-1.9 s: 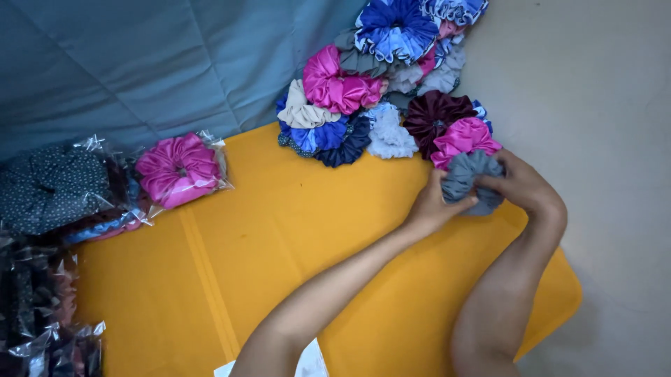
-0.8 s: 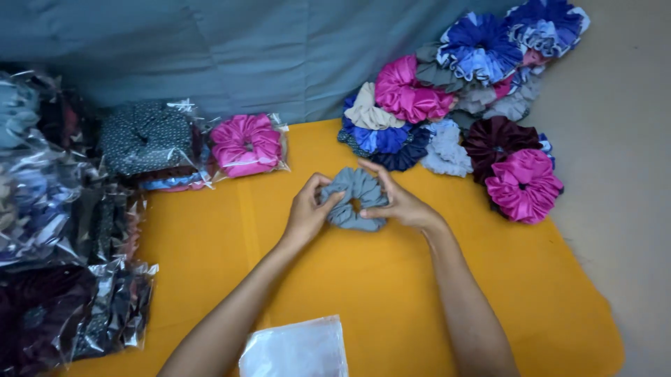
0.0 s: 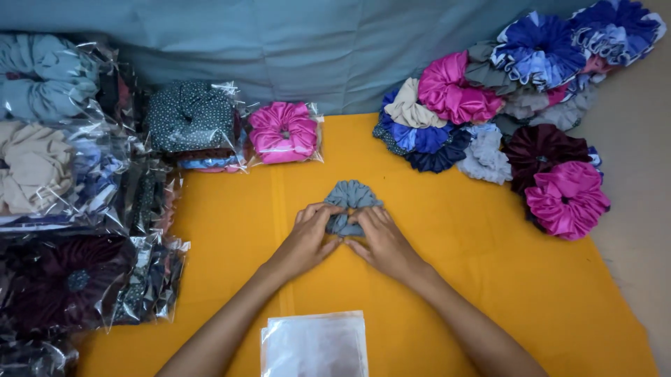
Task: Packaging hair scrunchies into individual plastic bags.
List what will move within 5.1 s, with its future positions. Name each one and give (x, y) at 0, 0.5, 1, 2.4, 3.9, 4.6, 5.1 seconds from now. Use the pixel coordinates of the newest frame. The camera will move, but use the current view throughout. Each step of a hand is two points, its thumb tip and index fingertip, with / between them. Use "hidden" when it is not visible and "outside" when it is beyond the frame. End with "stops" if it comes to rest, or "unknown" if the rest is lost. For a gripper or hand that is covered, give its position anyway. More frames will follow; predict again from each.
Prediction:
left hand: (333, 243)/(342, 217) (327, 232)/(335, 232) (330, 233)/(336, 229) (336, 236)/(335, 232) (338, 239)/(345, 225) (341, 239)/(334, 230) (329, 233)/(343, 235)
right hand: (354, 243)/(351, 226) (364, 236)/(360, 231) (352, 239)/(354, 235) (359, 231)/(360, 227) (361, 233)/(353, 232) (354, 239)/(344, 230) (360, 229)/(352, 227)

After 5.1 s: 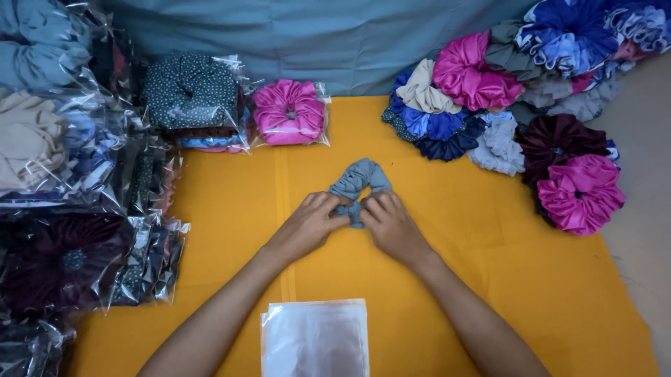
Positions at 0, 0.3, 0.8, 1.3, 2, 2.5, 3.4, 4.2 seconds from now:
left hand: (335, 219)/(350, 221) (338, 219)/(343, 212) (333, 219)/(344, 211) (335, 220)/(346, 210) (346, 219)/(341, 210) (332, 218)/(345, 212) (341, 219)/(331, 216) (342, 218)/(342, 214)
right hand: (367, 215)/(359, 213) (362, 219)/(359, 214) (357, 223)/(360, 218) (351, 231)/(352, 217) (351, 227)/(357, 220) (351, 229)/(353, 216) (368, 217)/(366, 212) (348, 229)/(359, 211)

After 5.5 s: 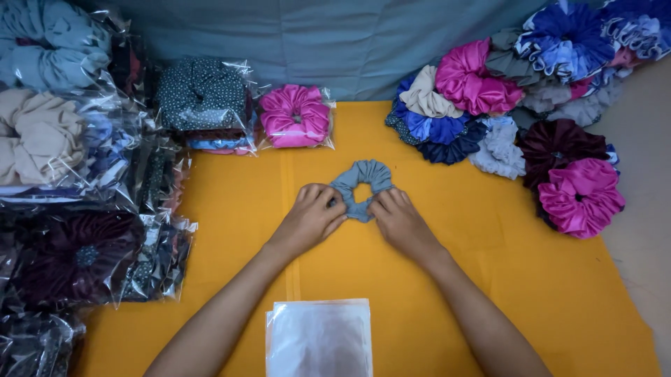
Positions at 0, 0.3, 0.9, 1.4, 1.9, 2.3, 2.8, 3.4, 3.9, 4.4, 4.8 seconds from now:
left hand: (344, 217)/(339, 212) (344, 222)/(346, 216) (336, 213)/(349, 209) (341, 217)/(350, 210) (337, 216)/(349, 221) (343, 213)/(345, 206) (346, 221)/(345, 213) (347, 218)/(345, 209) (342, 222)/(341, 220) (324, 305)/(320, 287) (317, 294)/(320, 293)
right hand: (375, 215)/(373, 213) (358, 226)/(361, 213) (358, 222)/(360, 205) (364, 222)/(365, 221) (370, 212)/(372, 213) (364, 217)/(364, 213) (357, 230)/(357, 211) (356, 228)/(356, 217) (353, 288)/(354, 272) (357, 306)/(361, 302) (351, 294)/(356, 288)

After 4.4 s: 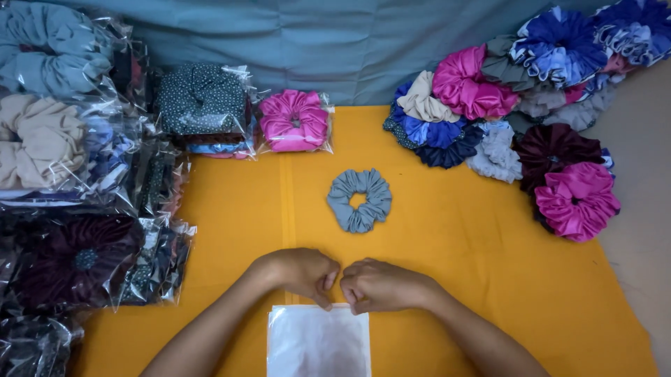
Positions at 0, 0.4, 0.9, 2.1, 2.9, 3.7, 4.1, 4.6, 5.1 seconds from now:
gray fabric scrunchie: (359, 200) (359, 200) (358, 198) (423, 222) (385, 266) (378, 277) (378, 262) (383, 241) (382, 235)
clear plastic bag: (319, 342) (319, 341) (319, 340) (352, 243) (358, 210) (350, 206) (358, 203) (359, 195) (354, 193)
left hand: (324, 308)/(319, 290) (317, 296)/(319, 296) (320, 301)/(322, 300) (336, 199)/(338, 201) (355, 255)/(358, 242) (345, 242)/(358, 239) (351, 242)/(368, 230) (358, 241)/(374, 222) (357, 242)/(374, 219)
right hand: (356, 308)/(360, 304) (351, 297)/(355, 291) (357, 225)/(350, 221) (421, 213)/(413, 191) (383, 253)/(374, 231) (372, 264)/(370, 244) (379, 249)/(379, 232) (377, 226)/(394, 188) (391, 215)/(402, 180)

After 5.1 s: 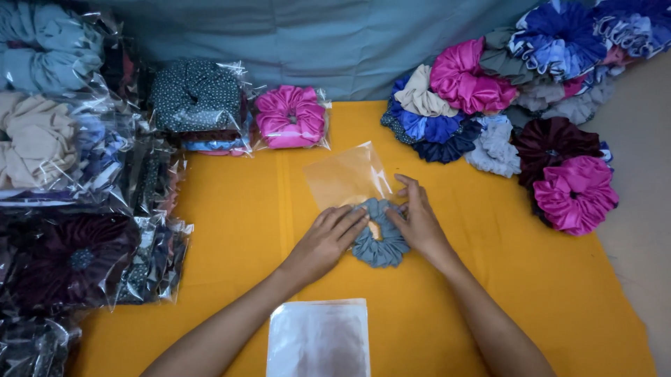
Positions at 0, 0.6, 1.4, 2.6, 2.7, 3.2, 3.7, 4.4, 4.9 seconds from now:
gray fabric scrunchie: (379, 232) (376, 234) (363, 207) (369, 212) (367, 208) (361, 193) (375, 198) stops
clear plastic bag: (350, 191) (355, 193) (353, 192) (364, 210) (364, 210) (361, 210) (371, 213) stops
left hand: (353, 240)/(370, 217) (348, 239)/(374, 218) (346, 240)/(372, 217) (355, 295)/(361, 262) (352, 298)/(362, 263) (355, 294)/(358, 264) (391, 199)/(392, 176) (384, 199)/(391, 186) (386, 218)/(401, 195)
right hand: (387, 212)/(398, 177) (384, 242)/(381, 231) (376, 235)/(365, 213) (359, 240)/(362, 205) (356, 234)/(361, 200) (357, 221)/(352, 183) (355, 228)/(357, 198) (354, 244)/(365, 221) (356, 271)/(366, 252)

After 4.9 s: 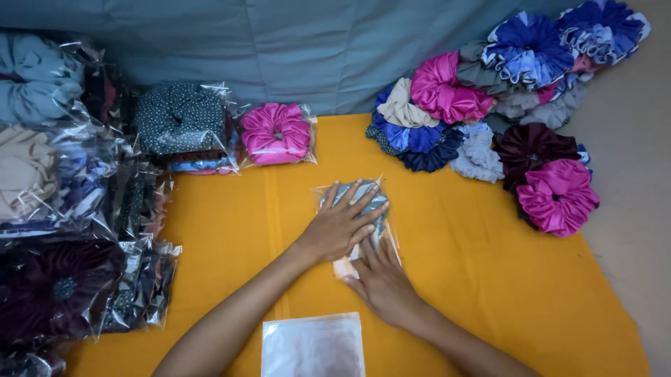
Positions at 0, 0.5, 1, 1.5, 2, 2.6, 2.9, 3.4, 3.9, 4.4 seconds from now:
clear plastic bag: (358, 225) (357, 226) (360, 226) (357, 227) (357, 223) (357, 217) (359, 216) (360, 215) stops
left hand: (371, 228)/(385, 204) (374, 229)/(386, 206) (372, 233)/(387, 210) (372, 240)/(387, 219) (372, 241)/(387, 219) (337, 247)/(339, 245) (339, 254)/(337, 251) (334, 244)/(323, 234) (338, 243)/(341, 235) (332, 243)/(337, 229)
right hand: (345, 282)/(354, 262) (402, 230)/(404, 218) (404, 235)/(400, 220) (412, 248)/(396, 244) (402, 244)/(398, 243) (396, 239)/(394, 233) (398, 237)/(397, 231) (401, 233)/(411, 225) (400, 237)/(389, 227) (392, 244)/(387, 219)

